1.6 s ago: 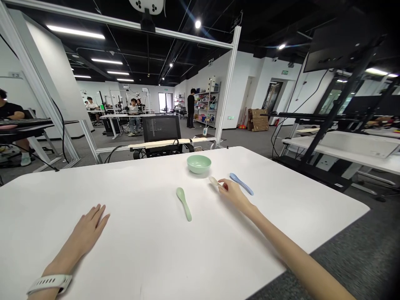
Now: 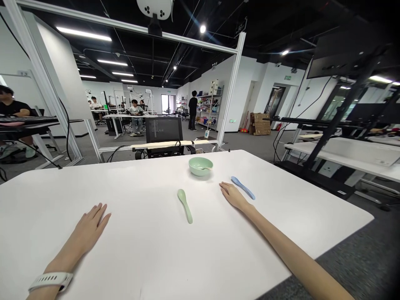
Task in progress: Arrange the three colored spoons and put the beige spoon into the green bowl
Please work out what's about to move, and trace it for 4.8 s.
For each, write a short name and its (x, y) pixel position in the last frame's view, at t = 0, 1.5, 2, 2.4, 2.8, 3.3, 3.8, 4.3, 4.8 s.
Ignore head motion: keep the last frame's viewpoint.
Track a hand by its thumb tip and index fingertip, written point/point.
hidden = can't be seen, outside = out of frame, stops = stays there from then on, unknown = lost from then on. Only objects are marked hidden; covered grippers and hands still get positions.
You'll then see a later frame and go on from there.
beige spoon: (205, 169) (218, 195) stops
green spoon: (185, 205) (185, 205) (185, 205) (185, 205) (185, 205) (186, 204) (224, 182) (242, 187) (242, 186)
blue spoon: (243, 187) (243, 187) (243, 187) (242, 185) (187, 203) (169, 211) (190, 205) stops
left hand: (107, 216)/(105, 206) (107, 216)/(105, 206) (108, 216)/(105, 206) (110, 213)/(111, 203) (168, 213)/(175, 203) (158, 210)/(171, 205) (186, 201)/(190, 201) (194, 210)/(192, 196) (199, 216)/(195, 197)
right hand: (223, 189)/(218, 186) (225, 201)/(224, 203) (227, 199)/(228, 199) (246, 189)/(247, 191) (191, 207)/(193, 211) (182, 207)/(182, 201) (225, 186)/(222, 180) (244, 190)/(242, 185) (243, 187)/(243, 189)

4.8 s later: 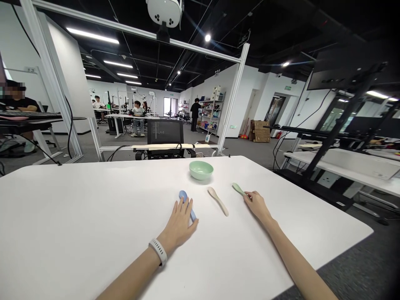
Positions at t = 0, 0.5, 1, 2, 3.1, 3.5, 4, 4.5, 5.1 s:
beige spoon: (217, 200) (217, 200) (217, 200) (217, 200) (217, 200) (217, 200) (213, 172) (204, 171) (205, 173)
right hand: (242, 192)/(242, 195) (246, 196)/(243, 195) (246, 195)/(243, 195) (245, 194)/(244, 191) (221, 193)/(215, 190) (219, 193)/(218, 189) (216, 175)/(213, 174) (206, 169)/(205, 173) (224, 196)/(220, 194)

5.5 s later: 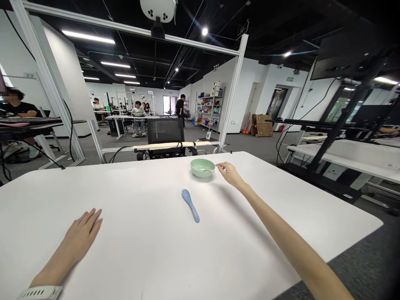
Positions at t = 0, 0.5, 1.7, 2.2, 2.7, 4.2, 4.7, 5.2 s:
beige spoon: (207, 171) (203, 168) (227, 186) (223, 185) (244, 187) stops
green spoon: (246, 189) (246, 189) (223, 197) stops
right hand: (218, 167)/(214, 168) (204, 167)/(203, 166) (225, 199)/(227, 197) (219, 195)/(224, 195) (246, 187)/(243, 187) (244, 187)/(244, 183) (224, 191)/(219, 188) (228, 189)/(222, 186)

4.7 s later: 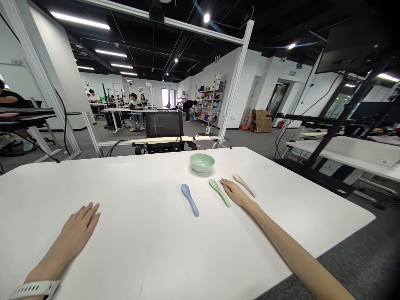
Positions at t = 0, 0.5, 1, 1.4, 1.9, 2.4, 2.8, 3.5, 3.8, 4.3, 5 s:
beige spoon: (244, 184) (244, 184) (243, 183) (213, 160) (204, 163) (206, 165) (206, 165) (206, 164) (212, 160) (242, 180) (243, 182)
right hand: (223, 185)/(218, 182) (227, 184)/(222, 181) (245, 182)/(241, 183) (214, 161)/(212, 163) (206, 161)/(205, 165) (222, 177)/(219, 175) (224, 186)/(219, 184) (207, 163)/(208, 168) (213, 154)/(212, 157) (251, 180)/(254, 183) (252, 190)/(252, 193)

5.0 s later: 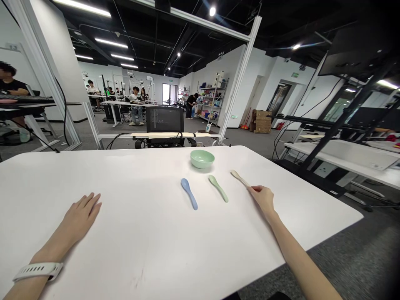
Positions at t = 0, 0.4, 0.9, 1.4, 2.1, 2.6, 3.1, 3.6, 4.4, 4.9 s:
green spoon: (218, 187) (218, 187) (218, 187) (218, 187) (180, 195) (185, 196) (188, 195) stops
blue spoon: (189, 193) (189, 193) (189, 193) (189, 193) (189, 189) (201, 187) (216, 186) stops
left hand: (97, 205)/(97, 196) (98, 204)/(97, 195) (97, 205)/(97, 196) (110, 201)/(114, 190) (168, 197)/(179, 193) (183, 194)/(188, 191) (196, 202)/(190, 188) stops
right hand: (249, 187)/(249, 189) (250, 187)/(250, 190) (250, 188)/(250, 190) (222, 184)/(225, 182) (186, 192)/(189, 189) (204, 191)/(200, 181) (218, 191)/(216, 183) stops

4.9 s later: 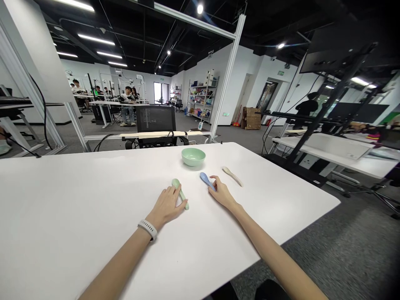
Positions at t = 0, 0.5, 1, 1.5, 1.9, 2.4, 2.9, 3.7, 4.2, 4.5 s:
beige spoon: (232, 175) (232, 175) (232, 175) (232, 175) (232, 175) (232, 175) (232, 175) (231, 175) (202, 154) (194, 157)
left hand: (186, 199)/(183, 186) (186, 199)/(182, 186) (186, 199)/(182, 186) (187, 198)/(183, 186) (156, 186)/(154, 173) (89, 205)/(88, 197) stops
right hand: (210, 188)/(209, 179) (210, 188)/(209, 179) (210, 188)/(208, 179) (210, 188)/(209, 179) (211, 179)/(212, 175) (213, 179)/(208, 175) (213, 179)/(208, 177) (233, 175)/(231, 175) (205, 154)/(203, 157) (197, 156)/(196, 159)

